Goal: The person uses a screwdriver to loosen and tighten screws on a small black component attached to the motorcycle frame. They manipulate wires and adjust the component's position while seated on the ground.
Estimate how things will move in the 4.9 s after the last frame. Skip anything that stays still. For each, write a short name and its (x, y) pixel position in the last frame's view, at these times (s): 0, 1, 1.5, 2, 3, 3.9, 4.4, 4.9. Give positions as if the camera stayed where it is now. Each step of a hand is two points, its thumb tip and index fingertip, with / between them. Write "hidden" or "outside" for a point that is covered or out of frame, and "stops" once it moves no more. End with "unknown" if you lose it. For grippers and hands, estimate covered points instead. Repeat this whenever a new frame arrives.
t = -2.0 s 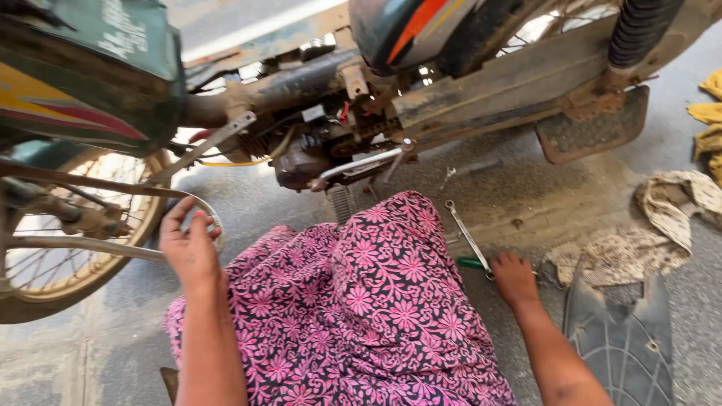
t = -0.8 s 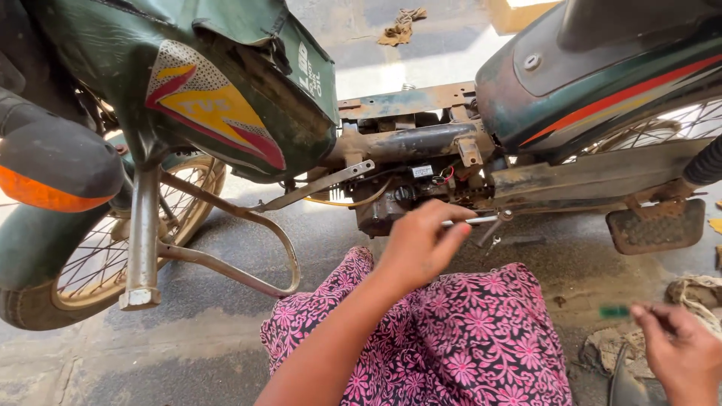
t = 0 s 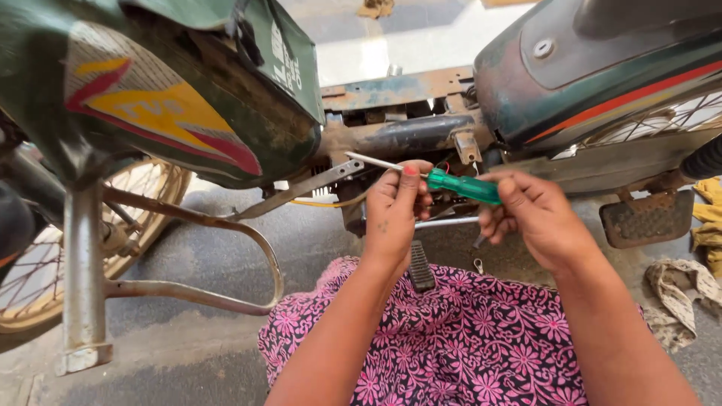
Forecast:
green-handled screwdriver: (446, 182) (439, 126) (433, 131) (420, 130) (419, 128) (414, 128) (395, 142) (372, 143)
left hand: (411, 170)/(429, 171) (391, 149)/(373, 124) (399, 150)/(386, 123) (421, 158)/(408, 125) (431, 159)/(429, 136) (430, 161)/(425, 142) (408, 175)/(405, 154) (376, 157)/(377, 136)
right hand: (501, 190)/(481, 196) (454, 148)/(468, 133) (444, 150)/(456, 137) (425, 157)/(437, 108) (415, 143)/(430, 120) (415, 132)/(421, 124) (469, 101)/(452, 146) (448, 99)/(445, 147)

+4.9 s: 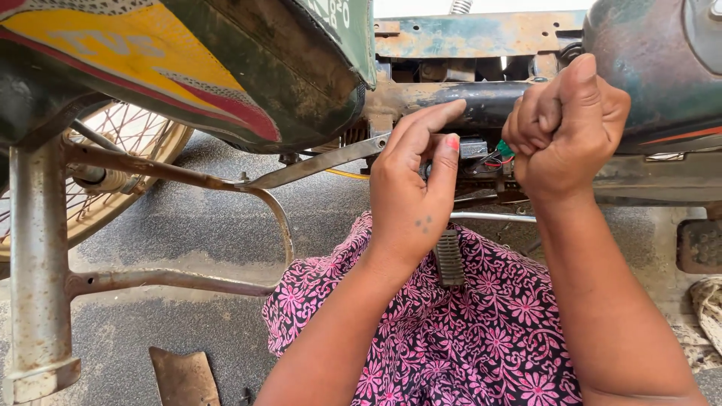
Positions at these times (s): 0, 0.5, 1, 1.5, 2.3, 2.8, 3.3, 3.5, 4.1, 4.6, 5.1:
green-handled screwdriver: (505, 148) (534, 137) (510, 159) (510, 152) (508, 142) (519, 135) (524, 129) (533, 138) (548, 136) (568, 142) (574, 144)
left hand: (453, 138)/(461, 105) (452, 139)/(460, 108) (436, 139)/(443, 106) (437, 139)/(444, 105) (498, 148)/(493, 95) (519, 153)/(508, 126) (514, 152)/(518, 108) (527, 156)/(522, 125) (533, 153)/(537, 114) (473, 157)/(469, 130) (474, 154)/(470, 132)
right hand: (600, 64)/(555, 136) (672, 57)/(606, 112) (594, 78)/(564, 150) (601, 87)/(576, 155) (522, 80)/(515, 95) (512, 142)/(557, 128) (524, 142)/(548, 109) (508, 144)/(549, 113) (526, 140)/(560, 110) (559, 138)/(610, 112) (571, 138)/(617, 116)

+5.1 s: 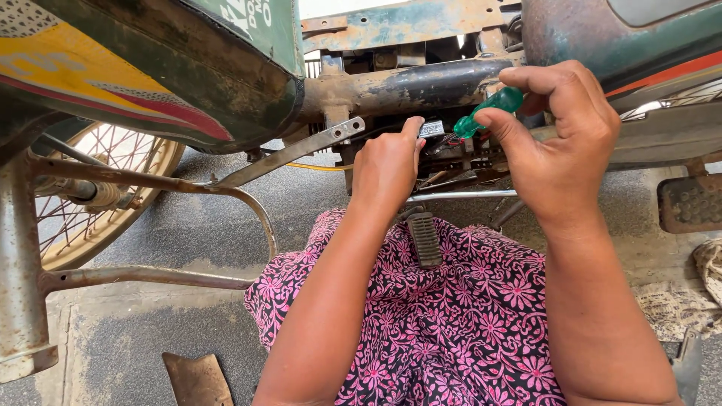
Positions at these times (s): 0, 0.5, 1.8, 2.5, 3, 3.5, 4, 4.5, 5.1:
green-handled screwdriver: (478, 117) (476, 117) (526, 107) (491, 114) (471, 118) (451, 127) (452, 118) (450, 112) (429, 136)
left hand: (422, 140)/(418, 120) (422, 138)/(420, 121) (422, 141)/(419, 125) (422, 138)/(419, 120) (420, 138)/(419, 122) (421, 139)/(418, 120) (446, 141)/(435, 88) (455, 128)/(444, 81) (420, 145)/(410, 93)
right hand: (477, 112)/(507, 86) (476, 111)/(507, 87) (565, 95)/(591, 74) (510, 97)/(526, 86) (488, 104)/(501, 94) (473, 111)/(463, 107) (477, 114)/(477, 87) (455, 120)/(455, 104) (447, 131)/(438, 113)

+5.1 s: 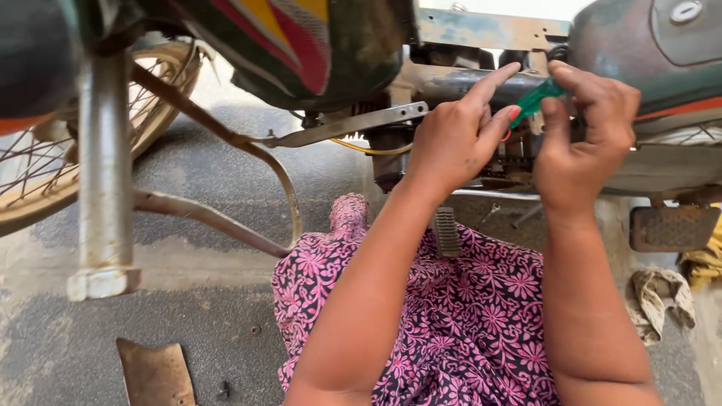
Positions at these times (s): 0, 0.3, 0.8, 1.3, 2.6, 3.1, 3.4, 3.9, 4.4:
green-handled screwdriver: (532, 101) (521, 96) (537, 92) (534, 100) (648, 127) (646, 133) (644, 134) (580, 133) (579, 127)
left hand: (516, 111)/(512, 64) (517, 112)/(520, 71) (521, 103)/(524, 77) (524, 117)/(519, 85) (476, 130)/(471, 110) (482, 130)/(480, 110) stops
right hand: (547, 99)/(554, 78) (512, 97)/(543, 73) (552, 82)/(559, 67) (541, 87)/(558, 77) (679, 110)/(684, 99) (675, 109)/(668, 115) (652, 113)/(652, 106) (569, 125)/(564, 112) (562, 125)/(570, 103)

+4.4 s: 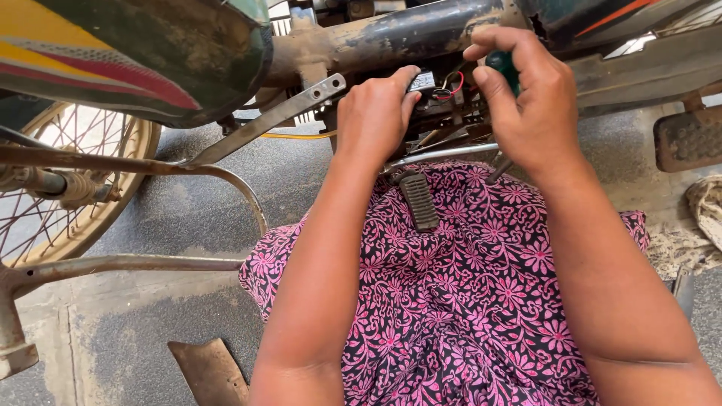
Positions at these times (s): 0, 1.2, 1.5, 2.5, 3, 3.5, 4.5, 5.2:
green-handled screwdriver: (502, 70) (533, 7) (542, 48) (525, 51) (517, 52) (464, 39) (446, 65) (401, 37)
left hand: (417, 94)/(414, 71) (397, 108)/(389, 60) (399, 107)/(393, 61) (407, 96)/(395, 86) (406, 93)/(399, 74) (404, 92)/(399, 73) (402, 99)/(394, 85) (405, 73)/(388, 9)
right hand: (484, 71)/(483, 44) outside (598, 22)/(586, 33) unknown

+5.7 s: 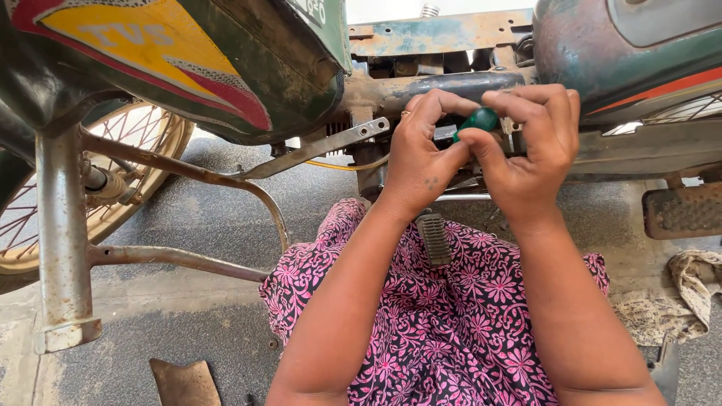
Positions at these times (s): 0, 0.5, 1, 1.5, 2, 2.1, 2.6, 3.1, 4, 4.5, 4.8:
green-handled screwdriver: (476, 124) (481, 113) (491, 116) (472, 131) (507, 118) (506, 117) (498, 112) (488, 118) (511, 119) (517, 126) (501, 125)
left hand: (480, 136)/(472, 106) (475, 127)/(478, 92) (477, 133)/(490, 93) (468, 139)/(478, 112) (496, 139)/(484, 114) (493, 143)/(485, 116) (470, 135)/(466, 103) (471, 139)/(480, 104) (503, 137)/(511, 99) (514, 144)/(520, 103) (508, 142)/(506, 98)
right hand: (454, 128)/(489, 98) (485, 109)/(489, 86) (508, 110)/(509, 84) (503, 121)/(513, 90) (513, 127)/(532, 90) (519, 124)/(541, 84) (511, 112)/(546, 72) (473, 126)/(510, 89) (519, 119)/(524, 79) (527, 132)/(547, 91) (506, 128)/(524, 109)

